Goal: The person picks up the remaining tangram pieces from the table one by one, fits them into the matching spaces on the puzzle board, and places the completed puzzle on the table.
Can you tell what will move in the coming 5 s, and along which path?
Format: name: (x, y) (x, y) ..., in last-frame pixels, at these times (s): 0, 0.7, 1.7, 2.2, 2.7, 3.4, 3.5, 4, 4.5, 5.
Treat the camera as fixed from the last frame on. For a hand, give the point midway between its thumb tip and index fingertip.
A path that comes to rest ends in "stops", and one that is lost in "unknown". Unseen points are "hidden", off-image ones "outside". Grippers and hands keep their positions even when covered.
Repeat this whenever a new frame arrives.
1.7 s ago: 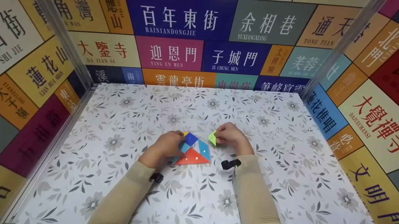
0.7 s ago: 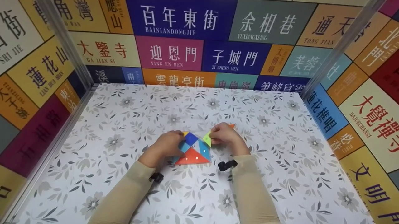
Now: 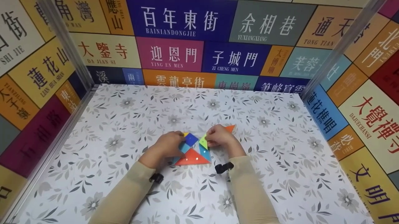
small lime green triangle tangram piece: (204, 142) (200, 144) (197, 146) stops
right hand: (210, 136) (206, 137) (203, 138) stops

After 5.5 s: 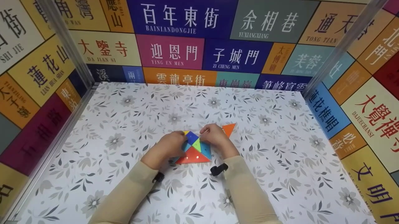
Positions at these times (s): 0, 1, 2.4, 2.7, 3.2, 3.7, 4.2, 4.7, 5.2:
left hand: (190, 145) (203, 148) stops
right hand: (205, 134) (218, 121) (231, 128) (231, 131) (229, 132) (229, 130) (230, 131) (233, 125) (230, 121)

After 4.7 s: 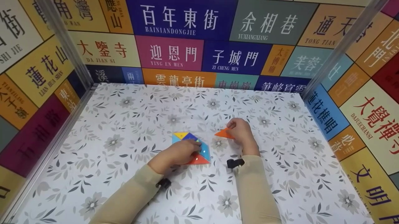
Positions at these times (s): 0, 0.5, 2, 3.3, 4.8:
orange triangle tangram piece: (224, 133) (222, 130) (204, 134) stops
right hand: (232, 127) (229, 123) (211, 126) (209, 128) (209, 129)

